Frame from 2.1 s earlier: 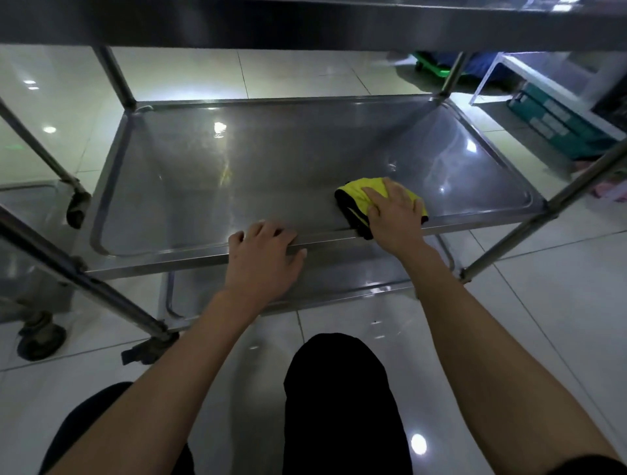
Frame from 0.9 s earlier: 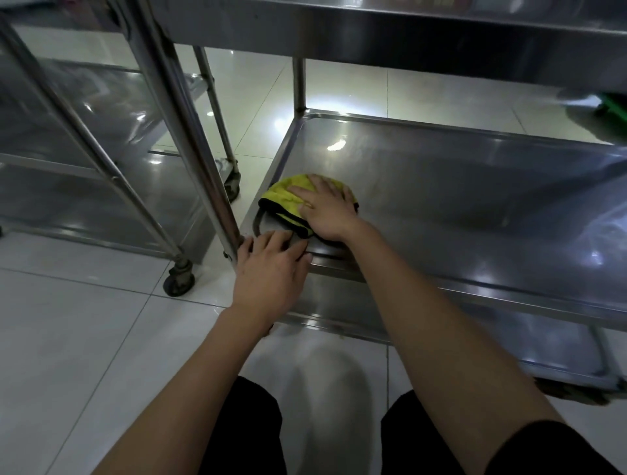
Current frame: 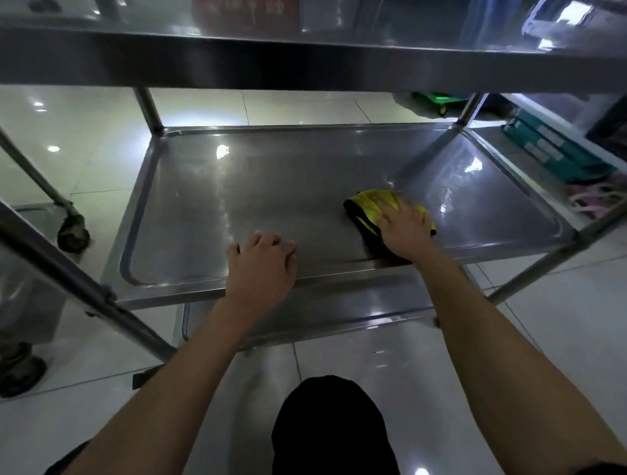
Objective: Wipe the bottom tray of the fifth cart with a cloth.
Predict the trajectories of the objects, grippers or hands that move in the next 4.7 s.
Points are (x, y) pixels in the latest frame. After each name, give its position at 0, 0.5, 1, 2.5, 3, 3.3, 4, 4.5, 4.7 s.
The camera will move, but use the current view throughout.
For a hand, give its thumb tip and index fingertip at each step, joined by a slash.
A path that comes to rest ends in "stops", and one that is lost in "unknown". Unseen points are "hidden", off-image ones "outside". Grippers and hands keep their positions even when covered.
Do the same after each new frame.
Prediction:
yellow cloth with black trim: (384, 214) (330, 206) (148, 212) (298, 243) (273, 240) (315, 236) (476, 217) (445, 214) (386, 211)
left hand: (291, 254)/(290, 251) (205, 258)/(196, 254) (164, 273)/(164, 254) (270, 282)/(261, 259) (249, 280)/(241, 254) (253, 282)/(240, 262) (391, 252)/(380, 253) (381, 252)/(375, 243) (293, 241)/(290, 236)
right hand: (380, 214)/(375, 196) (324, 210)/(321, 186) (138, 213)/(125, 201) (297, 252)/(285, 229) (276, 247)/(268, 224) (316, 240)/(308, 219) (476, 219)/(470, 202) (438, 213)/(436, 197) (378, 213)/(374, 195)

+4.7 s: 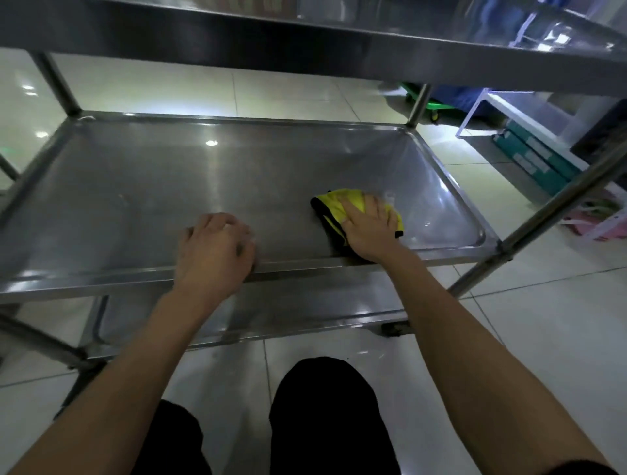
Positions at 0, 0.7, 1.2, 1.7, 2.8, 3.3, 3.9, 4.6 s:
yellow cloth with black trim: (353, 214) (258, 210) (427, 204) (410, 198) (251, 185) (419, 179) (452, 223) (404, 240)
left hand: (247, 241)/(246, 236) (216, 254)/(214, 252) (326, 234)/(321, 234) (335, 235)/(335, 231) (233, 244)/(214, 238) (362, 244)/(338, 229) (394, 254)/(359, 218) (375, 251)/(357, 216)
right hand: (344, 215)/(341, 196) (254, 215)/(248, 194) (422, 204)/(424, 188) (402, 198)/(404, 181) (244, 189)/(243, 173) (415, 178)/(417, 167) (449, 226)/(449, 210) (390, 245)/(396, 224)

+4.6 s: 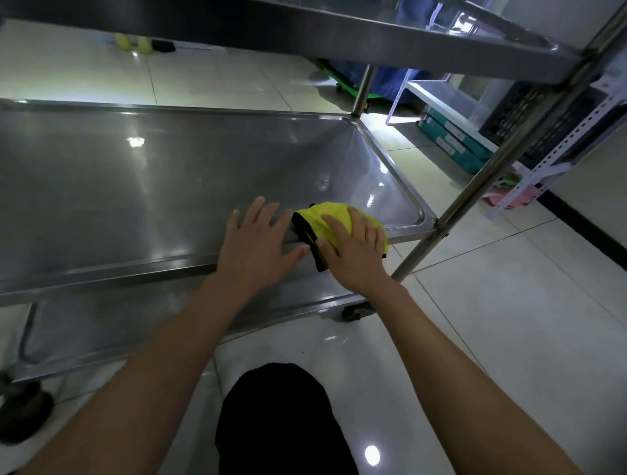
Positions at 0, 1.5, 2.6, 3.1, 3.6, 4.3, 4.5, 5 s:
yellow cloth with black trim: (336, 230) (124, 322) (81, 334) (49, 336) (175, 313) (256, 297) (245, 298) (136, 308)
left hand: (306, 246)/(286, 211) (36, 403)/(40, 369) (25, 406)/(29, 378) (19, 409)/(26, 380) (150, 363)/(152, 341) (187, 373)/(185, 341) (172, 366)/(172, 341) (80, 378)/(85, 365)
right hand: (323, 237)/(327, 215) (120, 322)/(127, 302) (73, 347)/(67, 332) (46, 347)/(33, 333) (176, 324)/(166, 308) (255, 307)/(251, 292) (245, 309)/(239, 294) (130, 319)/(118, 307)

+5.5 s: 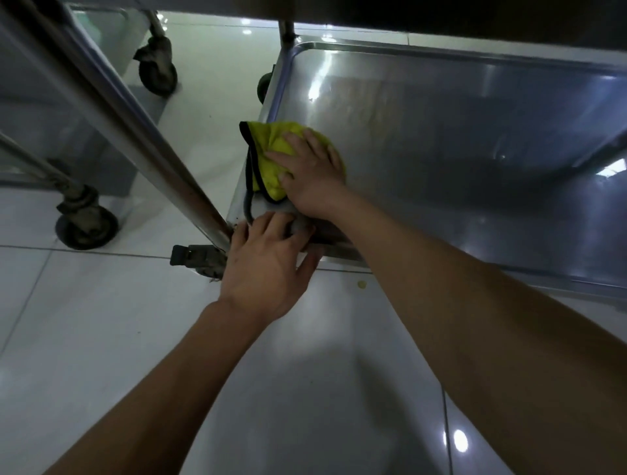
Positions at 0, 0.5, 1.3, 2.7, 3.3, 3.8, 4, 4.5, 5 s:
yellow cloth with black trim: (286, 160) (416, 148) (564, 239) (561, 236) outside outside (612, 250) (561, 218) outside
left hand: (315, 249)/(307, 227) (417, 249)/(400, 224) (490, 279)/(485, 250) (512, 275)/(504, 251) outside/(623, 286) (610, 262)/(591, 250) (524, 265)/(523, 254) (507, 254)/(497, 238) (626, 265)/(615, 246)
right hand: (282, 169)/(265, 149) (412, 162)/(400, 138) (562, 261)/(545, 227) (561, 259)/(540, 233) outside outside (598, 278)/(577, 249) (551, 231)/(530, 207) outside

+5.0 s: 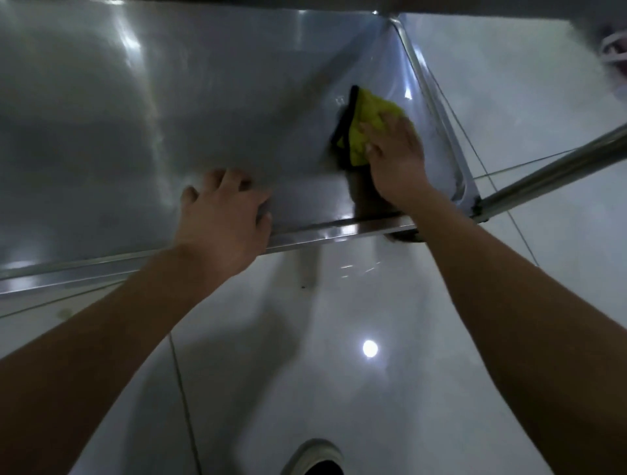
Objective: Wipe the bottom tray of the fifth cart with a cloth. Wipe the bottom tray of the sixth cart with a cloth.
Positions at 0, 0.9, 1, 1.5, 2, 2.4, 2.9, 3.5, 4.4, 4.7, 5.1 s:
yellow cloth with black trim: (373, 128) (171, 138) (163, 135) (312, 111) (429, 129) (406, 198) (338, 219) (456, 331) hidden hidden hidden
left hand: (267, 214)/(265, 195) (155, 239)/(153, 209) (156, 243)/(149, 204) (277, 216)/(271, 186) (321, 241)/(311, 184) (320, 245)/(311, 186) (259, 259)/(261, 225) (328, 344)/(330, 280) unknown
right hand: (373, 144)/(365, 124) (160, 156)/(140, 136) (154, 153)/(135, 135) (307, 128)/(298, 110) (424, 147)/(422, 127) (393, 220)/(394, 201) (335, 252)/(323, 221) (504, 412)/(467, 336) unknown

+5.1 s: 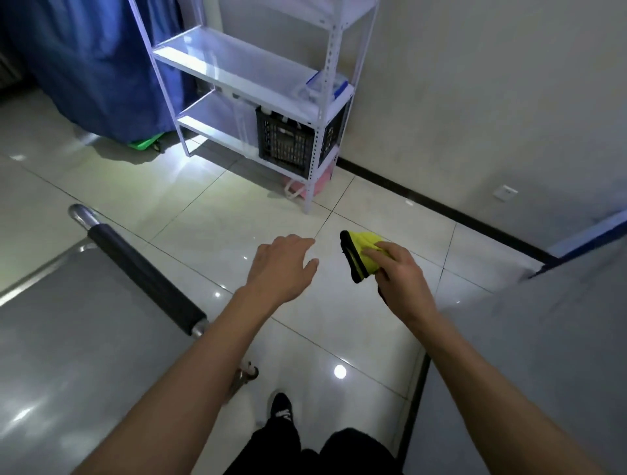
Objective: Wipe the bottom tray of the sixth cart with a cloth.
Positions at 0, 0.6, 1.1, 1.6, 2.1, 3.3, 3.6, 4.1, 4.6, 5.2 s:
yellow cloth with black trim: (363, 254) (361, 158) (253, 120) (151, 89) (45, 72) outside outside outside (84, 304) (150, 329)
left hand: (315, 258)/(310, 237) (325, 164)/(317, 157) (224, 139)/(213, 137) (128, 110)/(115, 111) (41, 97)/(26, 102) outside outside (32, 225)/(46, 236) (99, 274)/(109, 283) (145, 300)/(152, 307)
right hand: (383, 276)/(368, 254) (380, 171)/(365, 157) (270, 124)/(254, 116) (173, 90)/(152, 84) (72, 71)/(46, 67) outside outside outside (75, 307)/(89, 308) (145, 329)/(154, 333)

